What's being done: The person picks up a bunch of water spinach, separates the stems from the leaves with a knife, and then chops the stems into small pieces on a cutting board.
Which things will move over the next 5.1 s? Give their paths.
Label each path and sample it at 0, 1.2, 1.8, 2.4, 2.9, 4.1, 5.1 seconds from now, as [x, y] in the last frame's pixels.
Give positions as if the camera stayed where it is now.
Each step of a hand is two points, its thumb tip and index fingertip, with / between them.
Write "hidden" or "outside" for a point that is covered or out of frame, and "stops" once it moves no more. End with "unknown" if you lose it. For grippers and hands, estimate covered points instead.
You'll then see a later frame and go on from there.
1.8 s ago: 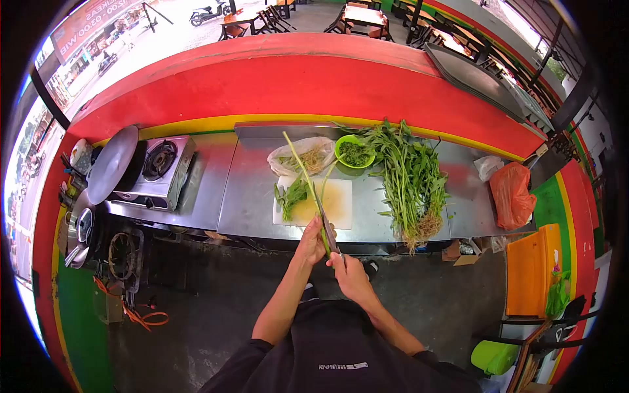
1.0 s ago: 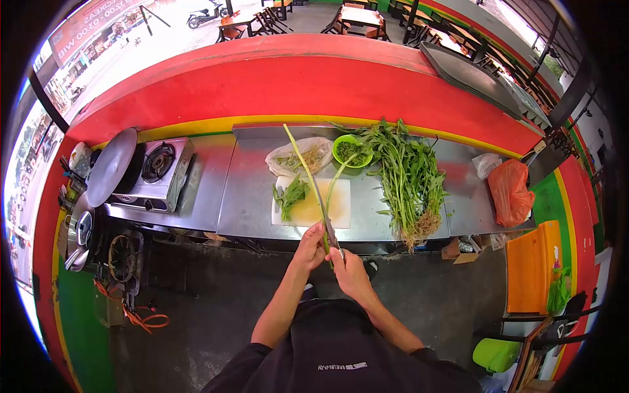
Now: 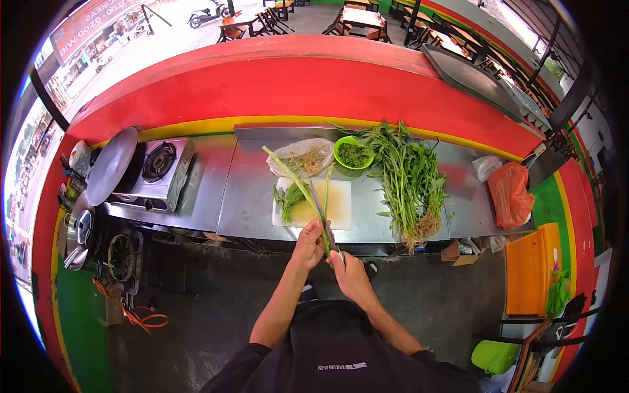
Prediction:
kitchen knife: [325, 222] [326, 221] [330, 224] [334, 247] [336, 246] [333, 240] [329, 242]
long green water spinach stem: [313, 203] [326, 227] [326, 223] [318, 227] [318, 223] [324, 234] [327, 246]
left hand: [318, 219]/[324, 219] [319, 218]/[328, 219] [322, 218]/[326, 209] [317, 221]/[322, 222] [321, 218]/[324, 215] [322, 230]/[321, 226] [332, 247]/[327, 240]
right hand: [333, 249]/[331, 259] [333, 247]/[335, 257] [338, 248]/[339, 257] [338, 260]/[351, 264] [337, 263]/[352, 266] [337, 263]/[347, 264] [336, 260]/[341, 253]

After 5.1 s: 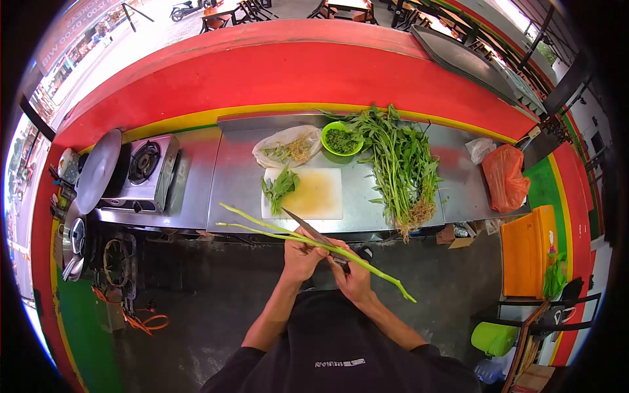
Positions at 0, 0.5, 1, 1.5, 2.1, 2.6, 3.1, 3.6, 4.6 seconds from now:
kitchen knife: [318, 239] [327, 250] [316, 248] [320, 249] [324, 250] [326, 246] [324, 248] [325, 249] [321, 243]
long green water spinach stem: [316, 245] [314, 245] [318, 255] [324, 256] [330, 255] [322, 251] [321, 248] stops
left hand: [321, 246]/[316, 237] [324, 250]/[318, 242] [343, 266]/[322, 247] [334, 264]/[318, 245] [333, 263]/[320, 241] [329, 258]/[325, 245] [315, 248]/[318, 239] [313, 251]/[312, 234] [308, 243]/[309, 230]

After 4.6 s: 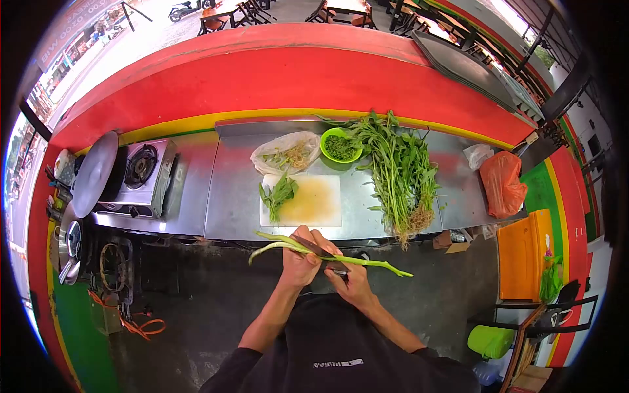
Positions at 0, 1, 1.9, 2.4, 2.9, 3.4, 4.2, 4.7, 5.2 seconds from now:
kitchen knife: [322, 254] [327, 248] [318, 246] [321, 247] [320, 248] [323, 251] [344, 246] [334, 262] [386, 230]
long green water spinach stem: [323, 257] [320, 251] [321, 252] [321, 255] [320, 256] [317, 253] [302, 258] [307, 254] [296, 236]
left hand: [312, 257]/[312, 244] [302, 247]/[309, 242] [326, 252]/[309, 243] [336, 257]/[317, 247] [328, 257]/[314, 246] [316, 252]/[300, 244] [291, 259]/[286, 245] [306, 250]/[298, 244] [302, 229]/[297, 229]
right hand: [324, 271]/[326, 259] [326, 268]/[330, 259] [327, 269]/[334, 261] [326, 269]/[331, 258] [327, 269]/[330, 260] [332, 271]/[339, 263] [341, 271]/[348, 270] [333, 284]/[337, 277] [360, 250]/[357, 252]

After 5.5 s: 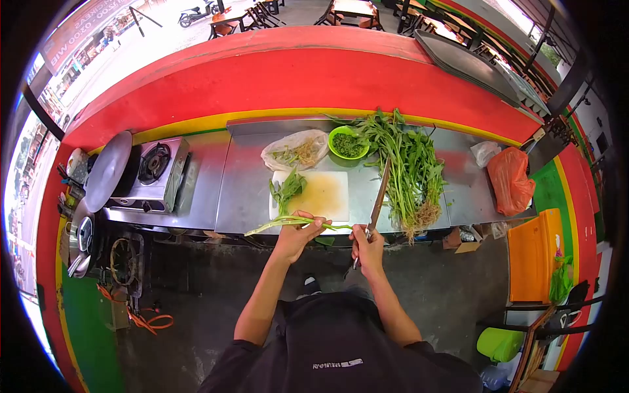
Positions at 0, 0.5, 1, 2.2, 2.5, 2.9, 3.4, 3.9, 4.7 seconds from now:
kitchen knife: [377, 206] [376, 173] [341, 177] [343, 185] [357, 205] [356, 205] [351, 209] [349, 206] [346, 204]
long green water spinach stem: [304, 221] [317, 198] [298, 196] [300, 202] stops
left hand: [317, 218]/[311, 216] [306, 194]/[301, 191] [291, 190]/[287, 189] [334, 203]/[335, 196] [329, 196]/[333, 192] stops
right hand: [355, 224]/[353, 227] [360, 195]/[358, 198] [336, 195]/[337, 198] [344, 200]/[346, 204] [361, 219]/[364, 216] [362, 222]/[362, 209] [359, 223]/[356, 214] [358, 222]/[356, 212] [354, 218]/[352, 208]

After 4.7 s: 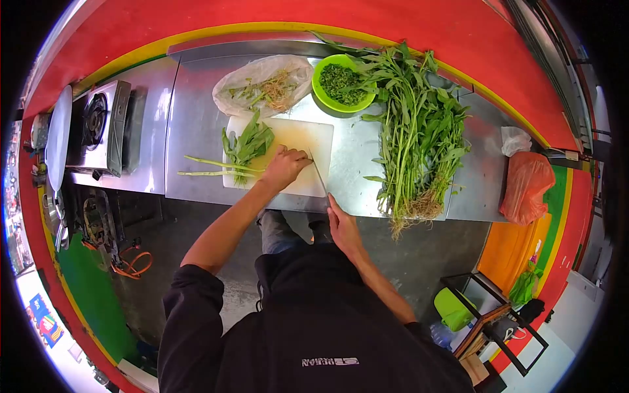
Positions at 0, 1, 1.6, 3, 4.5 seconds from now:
kitchen knife: [322, 184] [320, 179] [320, 179] [317, 176] [312, 167]
right hand: [330, 207]/[330, 191] [328, 203]/[328, 187] [327, 202]/[328, 186] [321, 196]/[322, 180] [319, 192]/[320, 175]

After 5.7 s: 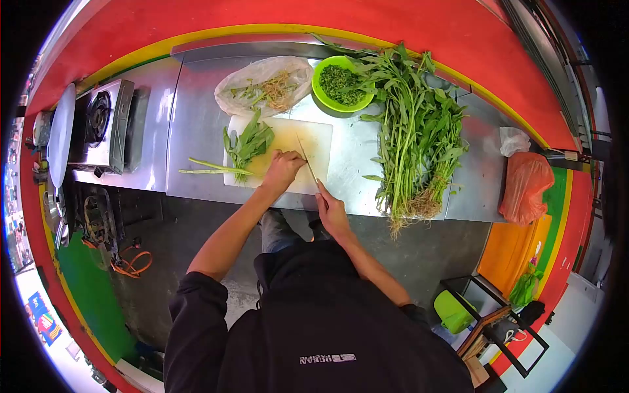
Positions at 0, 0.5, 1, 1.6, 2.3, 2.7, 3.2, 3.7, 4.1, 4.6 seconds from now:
right hand: [316, 193]/[318, 177] [317, 189]/[318, 173] [314, 187]/[315, 171] [313, 189]/[314, 173] [313, 192]/[314, 176] [311, 189]/[312, 173] stops

